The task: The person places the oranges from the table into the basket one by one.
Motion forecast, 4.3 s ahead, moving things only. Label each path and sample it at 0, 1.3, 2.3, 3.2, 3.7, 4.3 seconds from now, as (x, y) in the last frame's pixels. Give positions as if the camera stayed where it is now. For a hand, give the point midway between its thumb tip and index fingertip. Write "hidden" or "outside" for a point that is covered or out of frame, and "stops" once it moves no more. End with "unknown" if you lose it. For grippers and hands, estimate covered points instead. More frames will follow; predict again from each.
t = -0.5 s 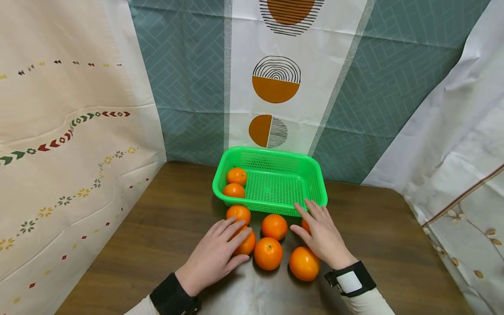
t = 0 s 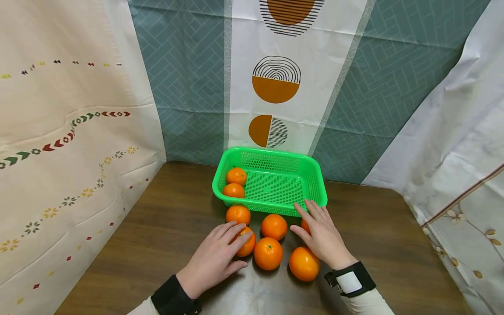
orange: (243, 242) (241, 243) (241, 238) (247, 222) (251, 204) (255, 184)
left hand: (247, 250) (246, 249) (245, 243) (249, 226) (254, 208) (258, 187)

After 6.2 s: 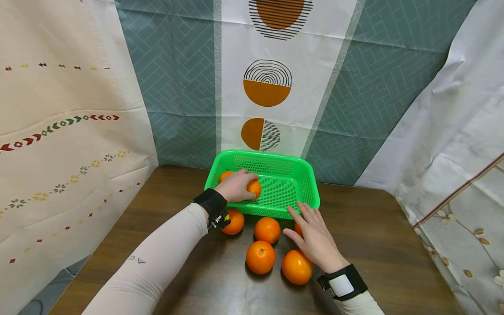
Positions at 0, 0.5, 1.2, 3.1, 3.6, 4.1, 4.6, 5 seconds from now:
orange: (251, 189) (251, 195) (248, 199) (254, 201) (263, 201) stops
left hand: (255, 187) (254, 193) (253, 198) (257, 191) (258, 189) (253, 190) (250, 195) (246, 204)

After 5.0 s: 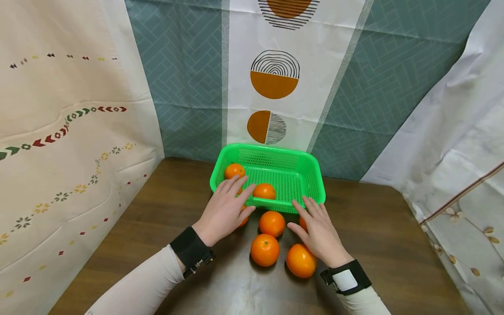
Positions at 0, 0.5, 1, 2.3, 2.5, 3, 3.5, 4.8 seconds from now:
orange: (237, 214) (237, 214) (237, 214) (238, 216) (238, 218) (238, 220) (241, 222) (246, 203)
left hand: (252, 197) (247, 210) (244, 219) (244, 221) (244, 221) (243, 223) (246, 226) (252, 207)

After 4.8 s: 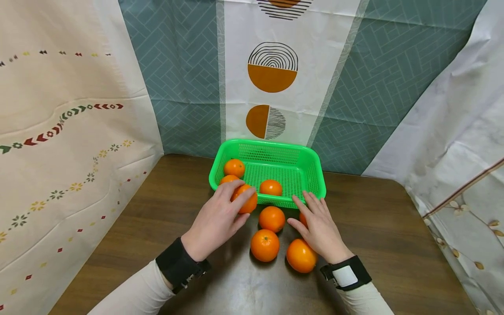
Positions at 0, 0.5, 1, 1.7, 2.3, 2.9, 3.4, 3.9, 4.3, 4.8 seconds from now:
orange: (244, 199) (248, 178) (252, 172) (253, 174) (255, 179) (255, 183) (254, 184) stops
left hand: (250, 203) (253, 180) (256, 173) (258, 175) (259, 177) (258, 182) stops

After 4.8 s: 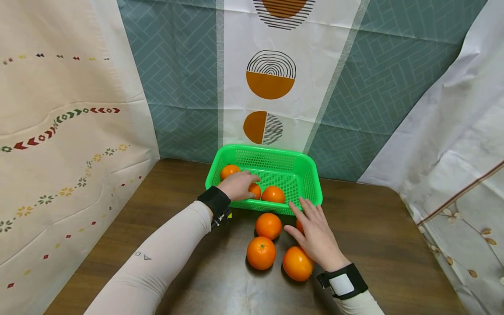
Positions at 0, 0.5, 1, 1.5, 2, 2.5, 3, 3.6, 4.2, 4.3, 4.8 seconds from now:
left hand: (255, 189) (256, 187) (254, 181) (242, 192) (230, 199) (225, 199) stops

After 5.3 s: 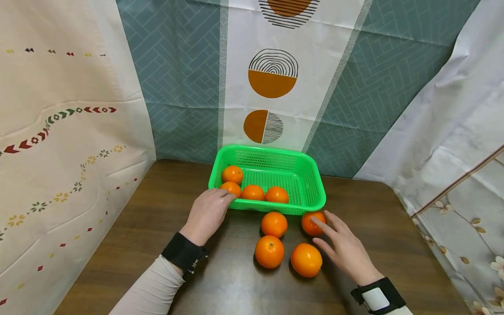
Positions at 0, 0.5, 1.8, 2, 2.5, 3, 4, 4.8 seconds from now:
orange: (313, 223) (313, 223) (317, 227) (317, 228) (325, 228) (333, 216) (311, 190) (302, 191)
right hand: (311, 231) (306, 228) (310, 228) (310, 230) (319, 231) (326, 220) (305, 193) (295, 193)

